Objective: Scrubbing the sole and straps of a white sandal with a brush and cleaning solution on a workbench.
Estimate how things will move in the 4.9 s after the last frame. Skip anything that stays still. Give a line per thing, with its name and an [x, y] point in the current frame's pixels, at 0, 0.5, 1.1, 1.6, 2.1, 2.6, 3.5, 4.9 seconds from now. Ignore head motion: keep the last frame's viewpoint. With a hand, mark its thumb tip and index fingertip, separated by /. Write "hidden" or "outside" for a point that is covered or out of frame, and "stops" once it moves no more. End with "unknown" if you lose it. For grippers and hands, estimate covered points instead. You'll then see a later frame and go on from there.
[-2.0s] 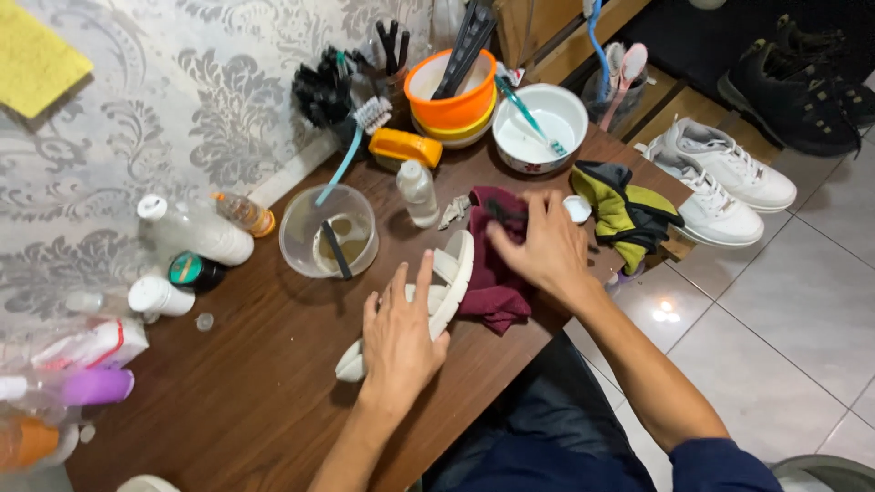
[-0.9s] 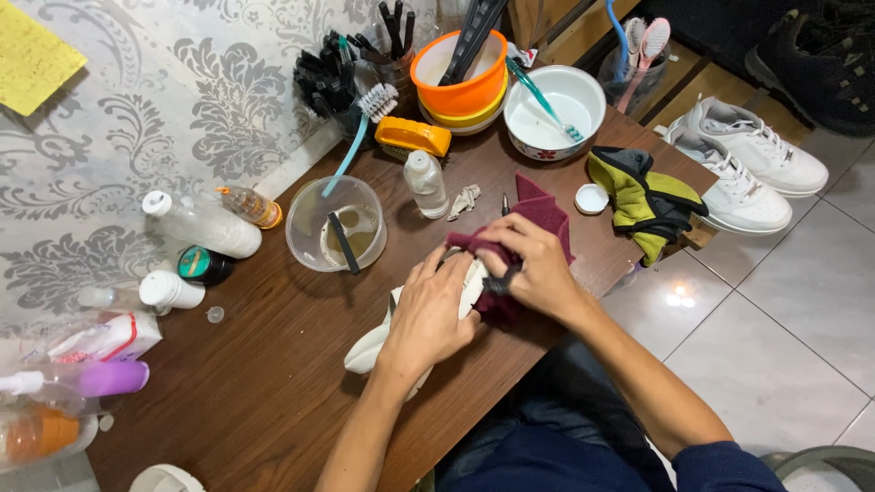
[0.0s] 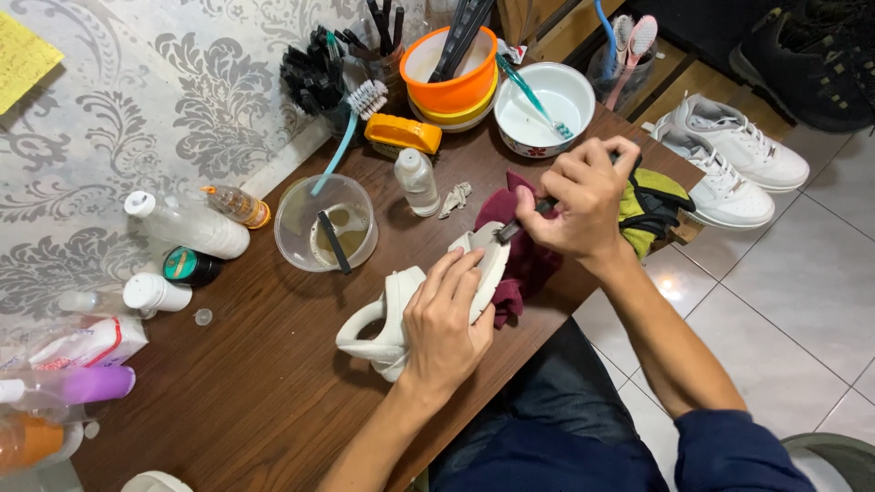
white sandal: [421, 298] [427, 296] [433, 287] [436, 281] [440, 282] [442, 287] [453, 292] [440, 282]
black scrubbing brush: [540, 208] [548, 211] [512, 281] [516, 278] [531, 239] [519, 243] [560, 181] [510, 263]
left hand: [482, 296]/[481, 281] [487, 297]/[488, 283] [504, 299]/[486, 295] [475, 327]/[465, 302] [497, 313]/[472, 307] [496, 307]/[477, 311] [503, 319]/[480, 325] [469, 292]/[442, 266]
right hand: [524, 188]/[552, 201] [541, 186]/[563, 199] [512, 251]/[536, 264] [522, 228]/[555, 239] [560, 199]/[569, 225] [528, 196]/[552, 215] [553, 156]/[575, 188] [489, 274]/[497, 243]

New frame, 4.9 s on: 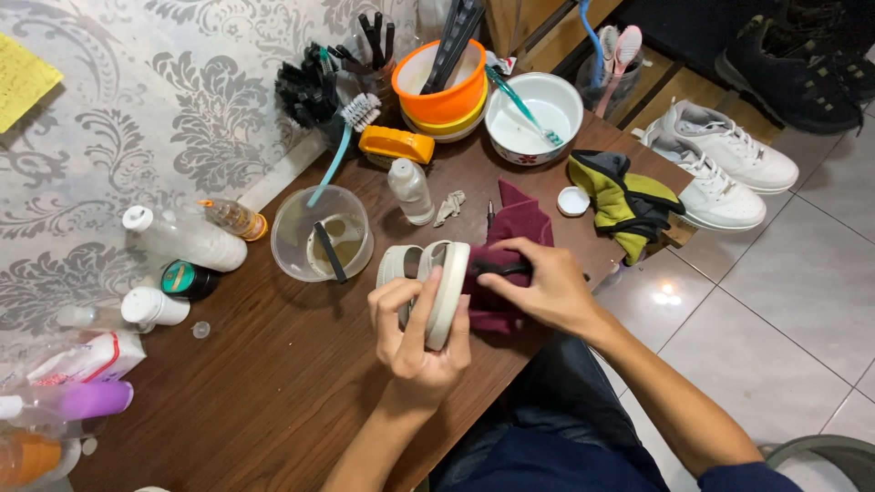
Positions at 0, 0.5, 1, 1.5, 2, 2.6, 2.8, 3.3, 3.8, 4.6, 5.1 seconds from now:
white sandal: [432, 287] [414, 282] [426, 292] [436, 295] [427, 294] [438, 293] [438, 294] [440, 296] [442, 296] [447, 299] [456, 287]
black scrubbing brush: [503, 268] [502, 370] [516, 325] [532, 320] [508, 257] [487, 262] [489, 281] [498, 309] [490, 323] [508, 297] [519, 284]
maroon cloth: [514, 246] [465, 272] [458, 258] [468, 293] [472, 268] stops
left hand: [461, 297]/[434, 272] [462, 320]/[449, 303] [481, 292]/[463, 274] [468, 307]/[449, 289] [453, 318]/[428, 309] [467, 318]/[453, 276] [477, 307]/[457, 278] [466, 316]/[463, 283] [509, 330]/[464, 288] [486, 323]/[478, 296] [482, 304]/[482, 268]
right hand: [482, 280]/[490, 249] [462, 329]/[455, 308] [475, 267]/[463, 259] [480, 275]/[463, 262] [526, 246]/[507, 256] [499, 251]/[484, 253] [490, 255]/[511, 276] [499, 265]/[518, 297] [492, 285]/[515, 311] [495, 251]/[518, 291] [535, 245]/[556, 279]

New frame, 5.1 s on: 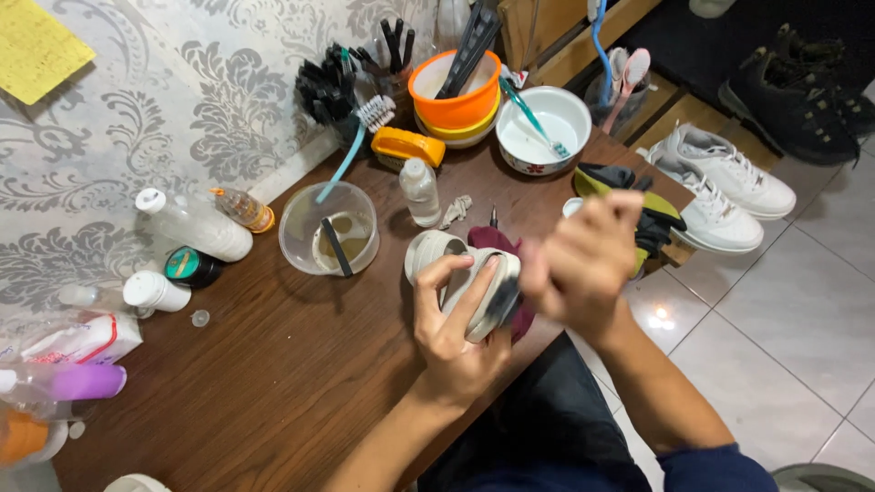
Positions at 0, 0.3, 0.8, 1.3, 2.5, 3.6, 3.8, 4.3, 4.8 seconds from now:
white sandal: [465, 280] [470, 253] [486, 227] [493, 223] [444, 231] [445, 263] [435, 288] [442, 309] [410, 328]
black scrubbing brush: [526, 280] [534, 260] [566, 220] [576, 228] [591, 286] [539, 180] [497, 298] [491, 258] [479, 321]
maroon cloth: [503, 267] [503, 267] [503, 267] [503, 267] [518, 272] [491, 227] [438, 268] [461, 273] [470, 316]
left hand: [489, 299]/[492, 262] [525, 263]/[505, 223] [530, 246]/[516, 211] [525, 245]/[517, 223] [466, 240]/[438, 232] [470, 285]/[447, 286] [483, 295]/[438, 264] [464, 337]/[439, 328] [430, 361]/[408, 334]
right hand: [545, 242]/[563, 277] [536, 221]/[566, 248] [552, 207]/[575, 229] [565, 229]/[562, 253] [550, 262]/[532, 257] [470, 177]/[479, 169] [446, 265]/[441, 250] [464, 249]/[474, 265] [468, 296]/[473, 311]

